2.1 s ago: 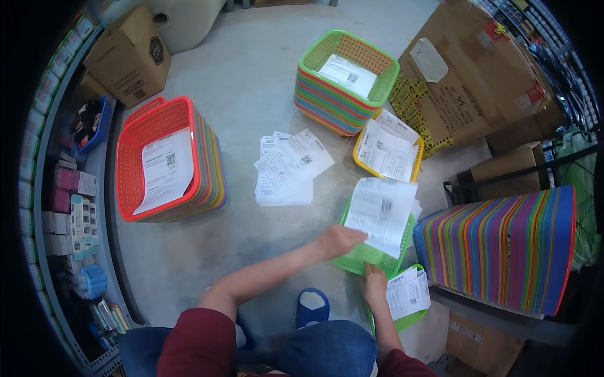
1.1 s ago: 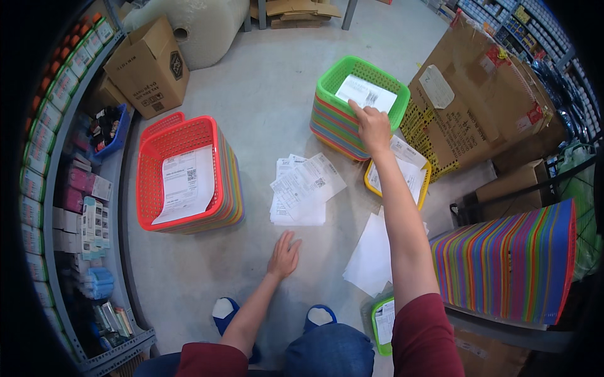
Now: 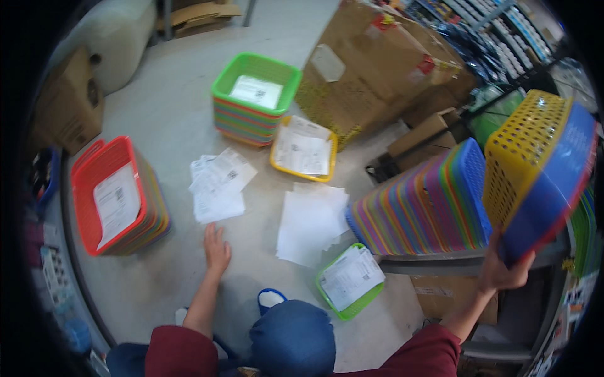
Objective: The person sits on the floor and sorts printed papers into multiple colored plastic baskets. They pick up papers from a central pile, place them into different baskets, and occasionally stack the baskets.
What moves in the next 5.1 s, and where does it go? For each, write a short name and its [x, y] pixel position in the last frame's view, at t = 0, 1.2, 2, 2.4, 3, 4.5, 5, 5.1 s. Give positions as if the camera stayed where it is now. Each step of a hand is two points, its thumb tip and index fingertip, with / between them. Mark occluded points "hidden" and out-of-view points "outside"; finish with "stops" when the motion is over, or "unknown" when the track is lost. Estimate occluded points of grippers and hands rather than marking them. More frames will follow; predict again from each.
red plastic basket: [564, 200] [256, 84] stops
printed paper sheet: [221, 176] [221, 176] [226, 180] [225, 205] [223, 199] [256, 91] stops
left hand: [225, 244]/[220, 229] [205, 202]/[196, 181] [208, 196]/[201, 188] [218, 224]/[212, 217] [223, 231]/[226, 217] [210, 223]/[210, 202] [210, 214]/[211, 204] [213, 206]/[214, 200]
right hand: [498, 228]/[517, 236] [262, 263]/[262, 253] [239, 266]/[238, 260] [242, 234]/[240, 225] [290, 269]/[286, 248] [247, 200]/[244, 191] [237, 221]/[240, 208] [245, 229]/[245, 214]

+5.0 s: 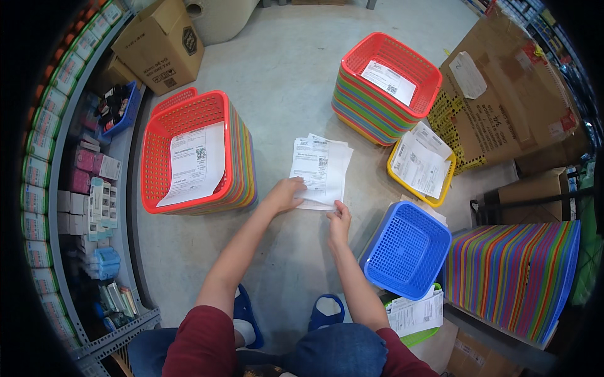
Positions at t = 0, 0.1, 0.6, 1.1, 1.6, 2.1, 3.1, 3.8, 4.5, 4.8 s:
blue plastic basket: [407, 250] [407, 250] [410, 249] [365, 136] [186, 152] stops
printed paper sheet: [318, 173] [318, 168] [409, 263] [358, 165] [196, 161] stops
printed paper sheet: hidden hidden [316, 175] [316, 175] [316, 175] [318, 177] [322, 179] [453, 160] [423, 159] [423, 161]
left hand: [300, 198]/[305, 187] [307, 191]/[310, 185] [387, 285]/[389, 282] [289, 194]/[289, 182] [281, 204]/[291, 186] [294, 199]/[302, 183] [306, 203]/[307, 200] [295, 205]/[295, 188] [301, 206]/[301, 189] [301, 205]/[305, 191]
right hand: [328, 215]/[335, 202] [334, 229]/[340, 213] [399, 297]/[399, 289] [389, 241]/[367, 246] [196, 219]/[183, 202] [329, 225]/[344, 210] [352, 200]/[358, 193] [459, 187]/[468, 177] [390, 181]/[399, 169] [324, 208]/[338, 198]

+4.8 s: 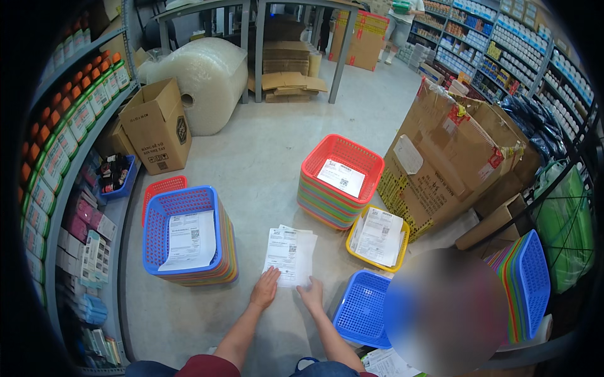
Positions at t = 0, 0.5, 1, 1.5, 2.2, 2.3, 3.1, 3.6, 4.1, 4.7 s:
blue plastic basket: [366, 309] [366, 309] [366, 309] [366, 309] [372, 308] [373, 308] [180, 228] stops
printed paper sheet: [288, 258] [288, 258] [289, 258] [290, 259] [386, 317] [371, 326] [181, 229] [186, 240] stops
left hand: [277, 284]/[279, 272] [276, 283]/[280, 275] [264, 274]/[276, 262] [272, 283]/[276, 266] [361, 337]/[365, 335] [357, 340]/[359, 337] [277, 289]/[277, 279] [275, 283]/[282, 268] [274, 283]/[280, 269] [274, 282]/[277, 273]
right hand: [296, 286]/[308, 277] [298, 289]/[311, 282] [303, 295]/[311, 285] [301, 293]/[308, 283] [371, 352]/[370, 341] [373, 351]/[371, 344] [181, 273]/[163, 258] [305, 296]/[310, 283] [301, 291]/[304, 283] [300, 292]/[308, 281]

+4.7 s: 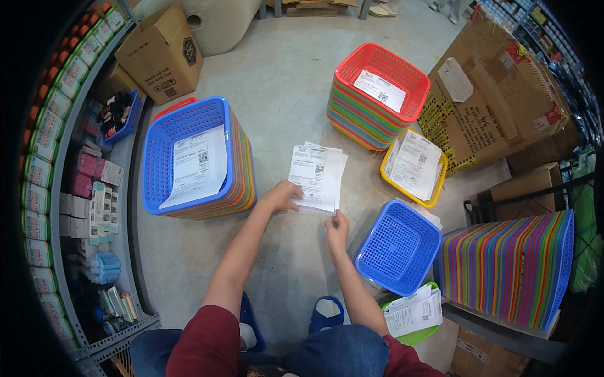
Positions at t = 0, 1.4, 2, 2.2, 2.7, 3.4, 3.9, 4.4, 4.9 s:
blue plastic basket: [398, 247] [182, 134] [188, 156] [188, 156] [188, 156] [188, 156] [188, 156] hidden hidden
blue plastic basket: hidden [399, 247] [399, 247] [399, 247] [399, 247] [398, 253] [412, 242] [178, 138] [184, 155]
printed paper sheet: [315, 178] [187, 142] [195, 168] [195, 168] [195, 168] [195, 168] [195, 168] hidden hidden
printed paper sheet: hidden [314, 181] [317, 182] [317, 182] [316, 179] [391, 196] [400, 254] [180, 153] [191, 175]
left hand: [296, 207]/[299, 197] [310, 216]/[302, 204] [299, 204]/[304, 193] [296, 210]/[304, 194] [295, 209]/[302, 197] [367, 234]/[374, 230] [382, 274]/[386, 272] [281, 220]/[276, 208] [296, 214]/[297, 192]
right hand: [325, 221]/[334, 208] [206, 202]/[169, 193] [332, 224]/[338, 214] [327, 221]/[336, 210] [329, 215]/[337, 207] [378, 291]/[379, 277] [409, 287]/[408, 280] [180, 204]/[145, 199] [316, 220]/[323, 204]

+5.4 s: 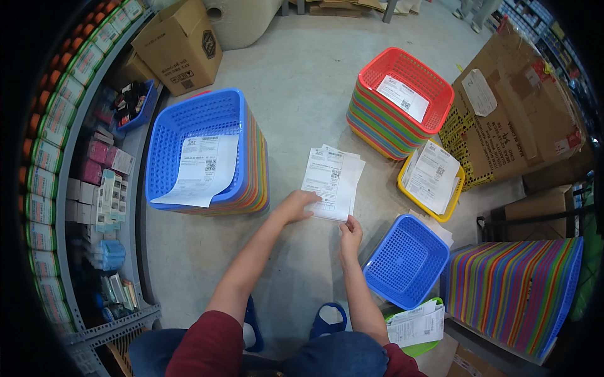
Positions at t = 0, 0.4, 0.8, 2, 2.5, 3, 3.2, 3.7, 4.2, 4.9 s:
blue plastic basket: [407, 261] [407, 261] [406, 267] [200, 151] [197, 149] [197, 149] [197, 149] [197, 149] [197, 149] hidden
blue plastic basket: hidden hidden hidden [405, 261] [405, 261] [405, 261] [405, 261] [404, 259] [428, 237] [196, 149]
printed paper sheet: [330, 185] [331, 181] [398, 200] [207, 159] [206, 160] [206, 160] [206, 160] [206, 160] [206, 160] hidden
printed paper sheet: hidden hidden [329, 184] [329, 184] [330, 185] [330, 185] [330, 178] [404, 271] [414, 248] [204, 159]
left hand: [311, 214]/[320, 198] [312, 209]/[317, 201] [370, 238]/[379, 234] [296, 211]/[304, 200] [309, 214]/[315, 199] [308, 210]/[312, 203] [311, 197]/[313, 194] [382, 290]/[386, 286] [361, 264]/[365, 252] [309, 224]/[308, 207]
right hand: [340, 225]/[349, 216] [344, 222]/[350, 212] [386, 301]/[392, 286] [216, 224]/[203, 205] [341, 227]/[349, 217] [339, 223]/[347, 215] [345, 235]/[353, 222] [388, 304]/[390, 294] [425, 291]/[423, 288] [288, 217]/[283, 199]

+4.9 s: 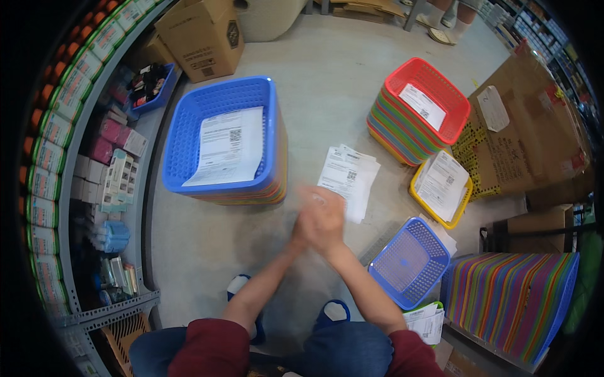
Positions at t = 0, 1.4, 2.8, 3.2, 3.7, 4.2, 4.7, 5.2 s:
blue plastic basket: [410, 263] [410, 263] [420, 261] [446, 80] [427, 99] stops
printed paper sheet: [347, 182] [346, 180] [412, 263] [447, 78] [425, 105] stops
left hand: [321, 221]/[322, 204] [323, 204]/[323, 199] [323, 208]/[331, 195] [309, 201]/[325, 188] [313, 207]/[325, 191] [319, 210]/[326, 193] [318, 210]/[321, 201] [320, 208]/[322, 201]
right hand: [307, 212]/[305, 193] [365, 250]/[368, 240] [412, 299]/[416, 296] [443, 121]/[435, 98] [343, 228]/[355, 217] [344, 225]/[354, 219] [351, 231]/[358, 220] [347, 226]/[358, 217]

